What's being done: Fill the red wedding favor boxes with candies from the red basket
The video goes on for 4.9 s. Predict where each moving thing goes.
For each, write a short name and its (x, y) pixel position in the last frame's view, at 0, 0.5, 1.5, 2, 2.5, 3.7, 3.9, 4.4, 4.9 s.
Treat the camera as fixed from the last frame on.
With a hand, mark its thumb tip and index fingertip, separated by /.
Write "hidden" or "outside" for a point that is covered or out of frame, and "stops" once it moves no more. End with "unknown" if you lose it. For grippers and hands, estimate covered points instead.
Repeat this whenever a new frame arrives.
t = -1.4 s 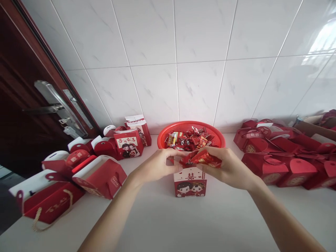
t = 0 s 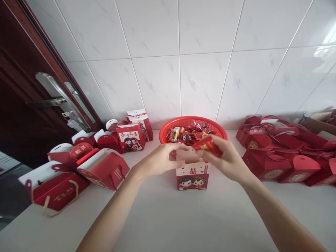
red and white favor box with cartoon couple: (192, 174) (192, 174) (192, 173) (192, 173) (192, 171) (191, 167) (192, 169) (194, 169) (195, 170)
bunch of red and orange candy packets: (206, 146) (192, 152) hidden hidden hidden hidden hidden hidden hidden
left hand: (187, 163)/(192, 150) (188, 165)/(191, 152) (185, 158)/(192, 151) (184, 160)/(189, 149) (181, 144)/(185, 139) (185, 144)/(186, 147) (186, 146)/(185, 151) (186, 144)/(186, 150) (188, 147)/(187, 152)
right hand: (198, 151)/(203, 155) (195, 153)/(191, 144) (202, 154)/(196, 154) (205, 155)/(200, 157) (207, 144)/(201, 142) (203, 145)/(205, 150) (202, 146)/(205, 150) (202, 148)/(208, 154) (201, 148)/(208, 154)

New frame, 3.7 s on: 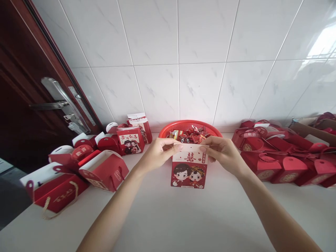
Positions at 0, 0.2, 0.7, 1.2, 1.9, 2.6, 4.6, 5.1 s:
red and white favor box with cartoon couple: (189, 167) (190, 168) (191, 169) (193, 170) (194, 171) (199, 175) hidden hidden
left hand: (183, 146)/(184, 149) (184, 147)/(183, 152) (184, 146)/(184, 151) (186, 149)/(185, 154) (186, 149)/(182, 158) (194, 158)/(194, 160) unknown
right hand: (199, 146)/(202, 151) (199, 147)/(201, 151) (198, 149)/(204, 155) (198, 149)/(204, 155) (198, 146)/(205, 156) (204, 159)/(205, 164) (272, 173)/(268, 167) unknown

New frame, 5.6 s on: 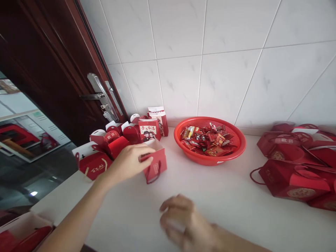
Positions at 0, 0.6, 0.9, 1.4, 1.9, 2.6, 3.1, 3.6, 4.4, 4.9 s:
red favor box with red rope handles: (154, 163) (183, 169) (178, 170) (184, 172) stops
right hand: (161, 230)/(162, 231) (193, 164)/(193, 166) (194, 167)/(193, 168) (194, 195)/(190, 193) (175, 216)/(174, 222) (180, 211)/(176, 220) (209, 170)/(201, 173) (208, 134)/(205, 135) (211, 127)/(210, 130) (213, 126)/(214, 130)

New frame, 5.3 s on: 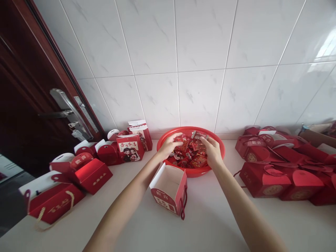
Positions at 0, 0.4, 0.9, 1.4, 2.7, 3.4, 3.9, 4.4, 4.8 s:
bunch of dark red candy packets with white edges: (198, 137) (197, 138) (193, 139) (191, 141) (196, 141) (197, 141) stops
red candy packet with round pink pattern: hidden hidden hidden hidden (179, 141) (183, 144) (184, 140) (182, 140) (185, 138)
left hand: (182, 143)/(184, 134) (178, 142)/(181, 132) (182, 140)/(183, 136) (186, 139)/(187, 143) (179, 168)/(181, 158) (187, 151)/(184, 146) (182, 141)/(182, 140) (177, 140)/(181, 140) (175, 140)/(182, 141)
right hand: (198, 136)/(200, 141) (196, 136)/(200, 141) (193, 138)/(195, 143) (191, 140)/(193, 143) (196, 139)/(201, 143) (197, 139)/(200, 142) (197, 139)/(201, 142) stops

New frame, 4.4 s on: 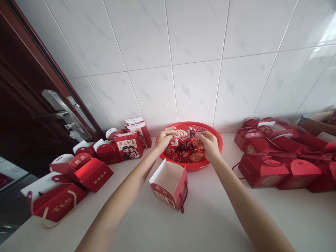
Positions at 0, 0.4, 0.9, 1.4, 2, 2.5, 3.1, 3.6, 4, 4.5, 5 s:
red candy packet with round pink pattern: (178, 136) (182, 133) (182, 145) stops
left hand: (175, 136)/(178, 135) (173, 136)/(180, 137) (177, 151)/(182, 151) unknown

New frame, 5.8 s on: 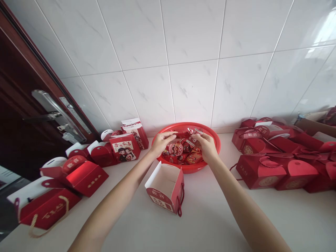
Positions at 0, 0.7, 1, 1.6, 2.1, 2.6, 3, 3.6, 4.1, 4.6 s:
red and yellow striped candy packet: hidden hidden hidden hidden (176, 136) (173, 143) (175, 142) (178, 138) (180, 138) hidden
left hand: (178, 136)/(179, 134) (178, 137)/(175, 129) (181, 139)/(179, 130) (184, 139)/(182, 132) (167, 140)/(171, 140) (172, 145)/(173, 143) (172, 151)/(178, 140) (176, 138)/(177, 132) (175, 148)/(171, 149) (178, 143)/(175, 140)
right hand: (191, 134)/(195, 138) (191, 134)/(193, 137) (189, 136)/(190, 137) (184, 140)/(186, 137) (191, 135)/(193, 134) (193, 134)/(195, 135) (193, 133)/(195, 134) stops

